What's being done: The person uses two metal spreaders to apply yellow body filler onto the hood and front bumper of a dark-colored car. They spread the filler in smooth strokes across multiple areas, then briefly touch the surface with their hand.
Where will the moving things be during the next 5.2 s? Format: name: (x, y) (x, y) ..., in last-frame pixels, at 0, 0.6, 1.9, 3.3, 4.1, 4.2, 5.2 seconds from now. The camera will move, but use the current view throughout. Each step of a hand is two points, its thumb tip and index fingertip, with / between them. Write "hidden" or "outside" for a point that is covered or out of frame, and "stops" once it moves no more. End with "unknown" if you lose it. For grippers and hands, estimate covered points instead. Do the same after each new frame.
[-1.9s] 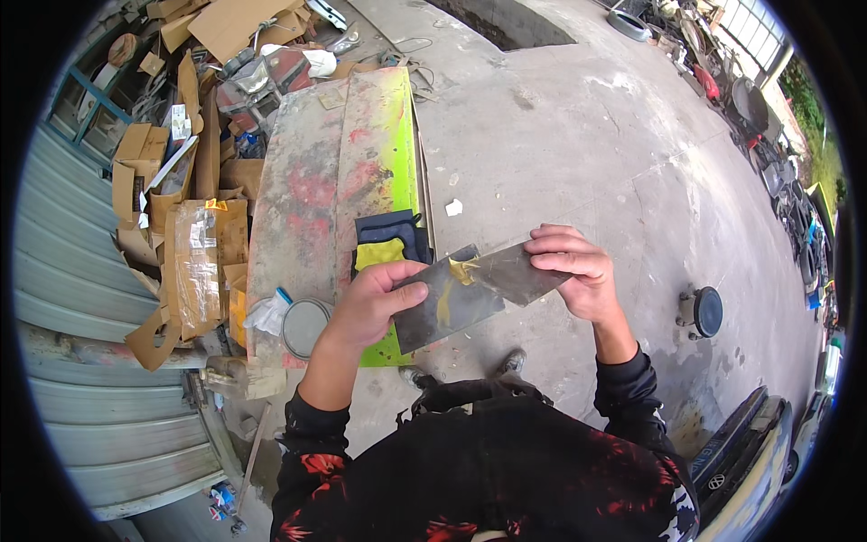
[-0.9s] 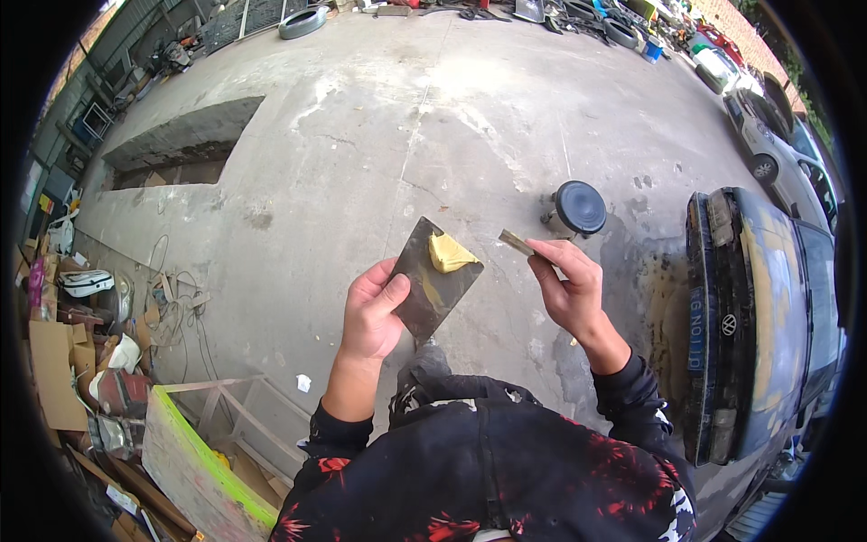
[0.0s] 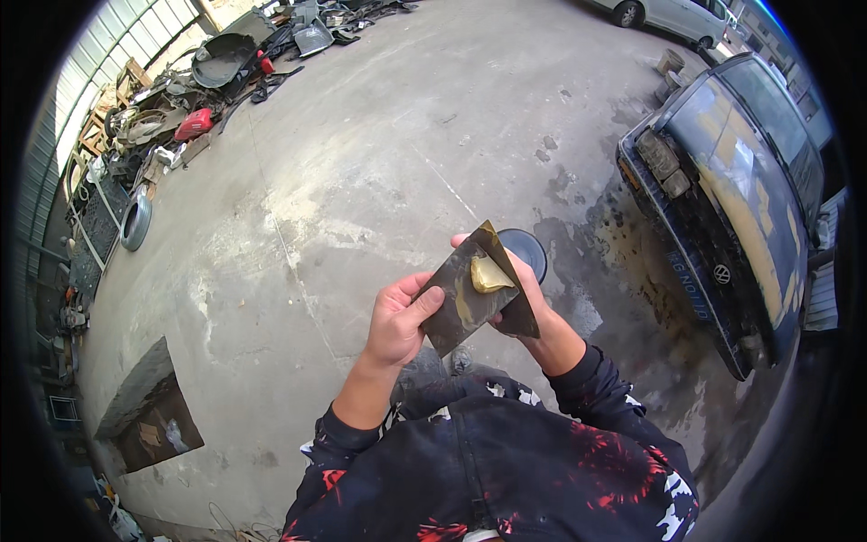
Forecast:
metal spreader with a blob of yellow filler: (469, 290) (410, 54) outside (645, 7) (683, 21) (684, 22) (686, 30)
metal spreader with a filler-smeared edge: (516, 301) (440, 74) outside (670, 31) (700, 45) (700, 45) (691, 34)
left hand: (434, 288)/(450, 272) (396, 48)/(408, 47) outside (642, 3)/(646, 7) (680, 17)/(683, 21) (682, 18)/(685, 22) (686, 27)/(686, 32)
right hand: (488, 254)/(456, 248) (427, 51)/(413, 61) outside (677, 34)/(676, 34) (705, 47)/(704, 48) (705, 47)/(705, 48) (704, 57)/(710, 61)

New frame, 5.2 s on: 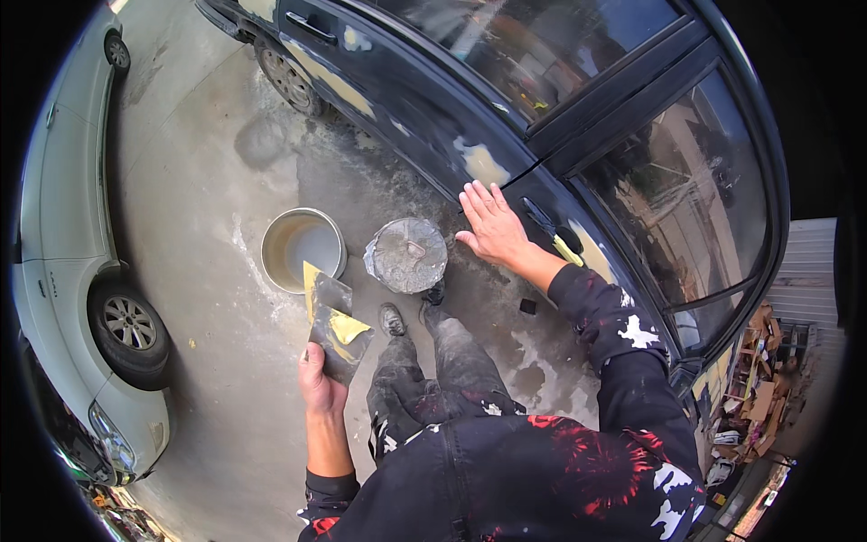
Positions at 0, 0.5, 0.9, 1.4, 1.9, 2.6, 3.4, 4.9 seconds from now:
metal spreader with a blob of yellow filler: (341, 344) (330, 380) (316, 381) (325, 372) (320, 369) (463, 273) (730, 49) outside
metal spreader with a filler-smeared edge: (327, 294) (311, 341) (300, 341) (313, 332) (305, 326) (480, 215) (759, 125) (741, 39)
left hand: (308, 344)/(328, 324) (303, 382)/(317, 361) (288, 385)/(305, 363) (296, 371)/(315, 356) (290, 369)/(308, 352) (434, 253)/(451, 254) (711, 4)/(713, 36) outside
right hand: (459, 233)/(464, 193) (465, 223)/(467, 186) (476, 210)/(484, 173) (470, 189)/(480, 151) (469, 232)/(476, 206) (482, 204)/(458, 192) (774, 140)/(767, 129) (749, 54)/(740, 32)

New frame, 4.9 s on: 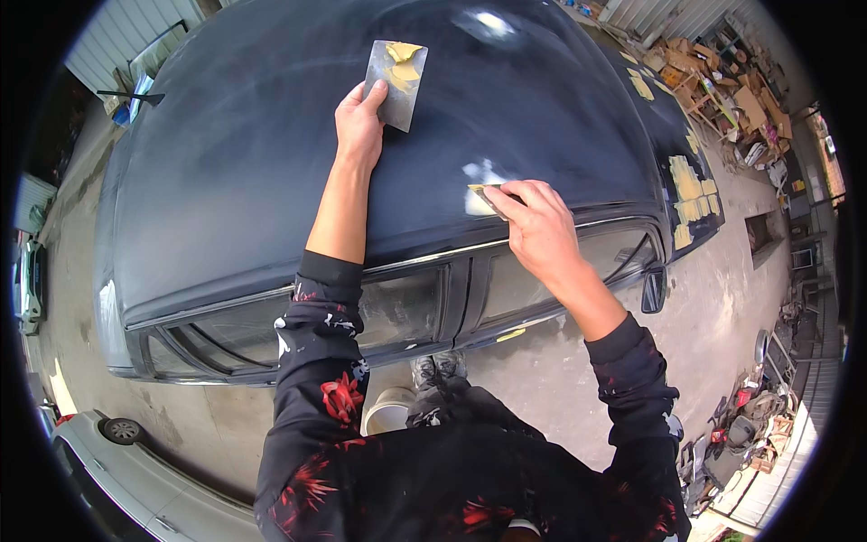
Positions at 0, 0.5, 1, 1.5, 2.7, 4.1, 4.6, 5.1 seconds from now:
metal spreader with a filler-smeared edge: (496, 199) (479, 204) (454, 182) (493, 195) (475, 227) (538, 205) (524, 161) (547, 227)
right hand: (514, 211)/(490, 189) (492, 224)/(457, 202) (477, 194)/(444, 177) (514, 206)/(487, 188) (475, 250)/(443, 226) (547, 225)/(517, 201) (536, 167)/(519, 148) (553, 238)/(529, 215)

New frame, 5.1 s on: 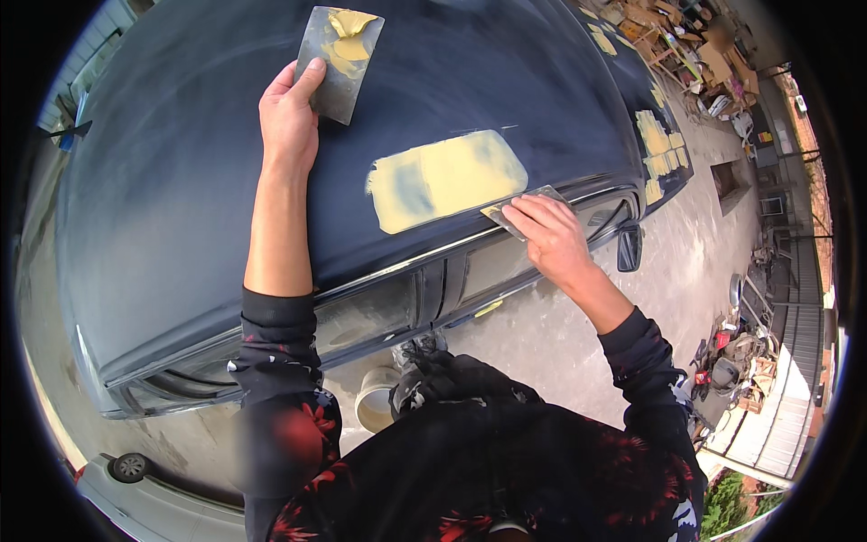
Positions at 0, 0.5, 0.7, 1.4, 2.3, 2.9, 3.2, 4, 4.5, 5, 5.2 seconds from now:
metal spreader with a filler-smeared edge: (527, 213) (442, 197) (476, 220) (448, 237) (479, 188) (498, 213) (481, 143) (450, 146) (519, 214) (520, 177) (528, 211)
right hand: (533, 224)/(506, 202) (443, 220)/(418, 196) (482, 236)/(449, 214) (451, 257)/(416, 234) (485, 208)/(454, 183) (501, 227)/(472, 202) (503, 154)/(477, 128) (474, 156)/(444, 135) (530, 226)/(502, 203) (532, 196)/(502, 173) (541, 232)/(513, 208)

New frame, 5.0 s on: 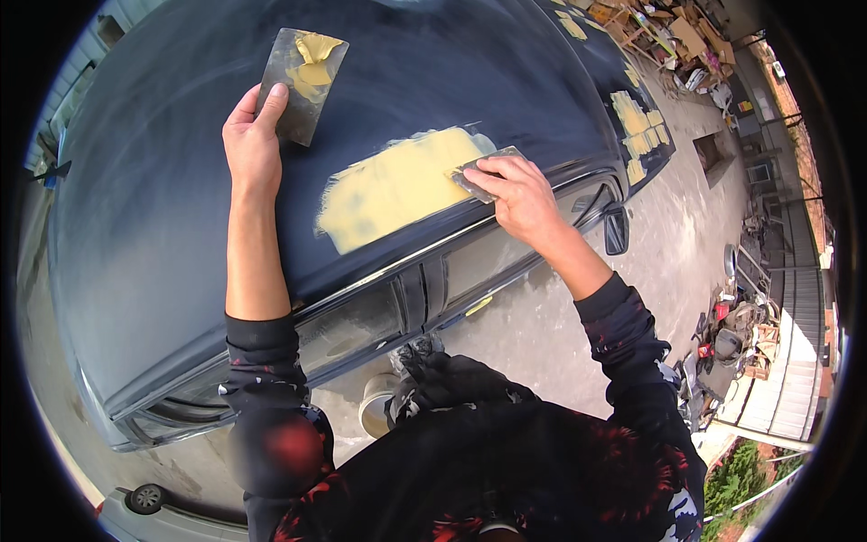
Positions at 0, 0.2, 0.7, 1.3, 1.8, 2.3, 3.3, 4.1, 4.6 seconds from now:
metal spreader with a filler-smeared edge: (490, 173) (502, 207) (474, 141) (462, 230) (463, 227) (460, 227) (438, 237) (444, 243) (434, 248)
right hand: (504, 191)/(471, 172) (517, 226)/(485, 205) (495, 147)/(464, 131) (462, 252)/(437, 228) (469, 253)/(438, 226) (458, 250)/(436, 220) (442, 263)/(414, 238) (445, 272)/(415, 246) (434, 274)/(405, 246)

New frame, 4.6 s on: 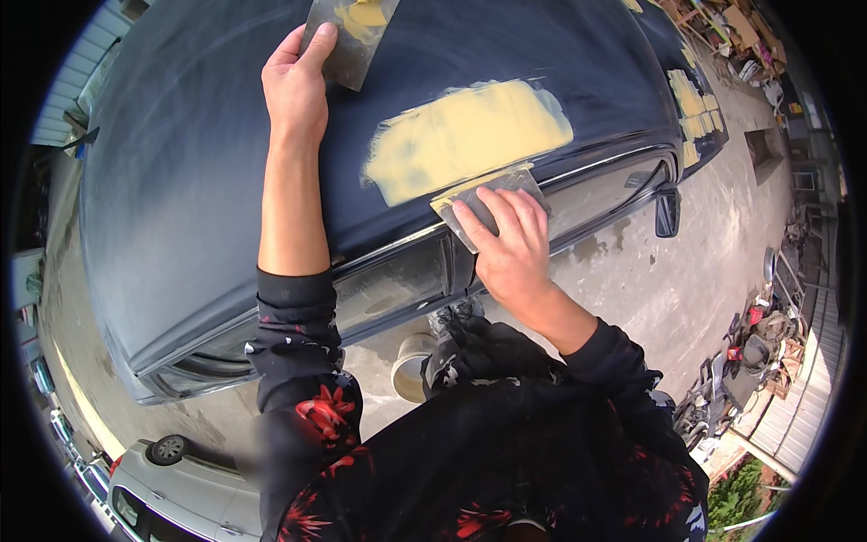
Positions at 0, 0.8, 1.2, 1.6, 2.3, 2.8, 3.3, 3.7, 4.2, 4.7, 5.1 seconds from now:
metal spreader with a blob of yellow filler: (349, 31) (345, 29) (342, 31) (343, 31) (342, 31) (344, 33) (460, 86) (534, 191) (539, 167) (359, 13) (345, 5)
metal spreader with a filler-smeared edge: (490, 207) (550, 188) (554, 181) (563, 181) (562, 171) (617, 150) (640, 150) (607, 204) (637, 187) (614, 98) outside
left hand: (329, 25)/(331, 17) (321, 29)/(326, 23) (319, 30)/(324, 24) (318, 31)/(323, 25) (318, 31)/(323, 25) (321, 32)/(328, 26) (432, 82)/(442, 70) (510, 188)/(514, 173) (522, 165)/(523, 143) (342, 6)/(352, 4) (327, 1)/outside
right hand: (488, 235)/(460, 203) (550, 214)/(522, 182) (553, 206)/(531, 174) (563, 209)/(533, 173) (562, 202)/(536, 166) (624, 170)/(625, 142) (660, 162)/(652, 132) (605, 209)/(595, 181) (609, 215)/(598, 190) (623, 123)/(614, 91) outside

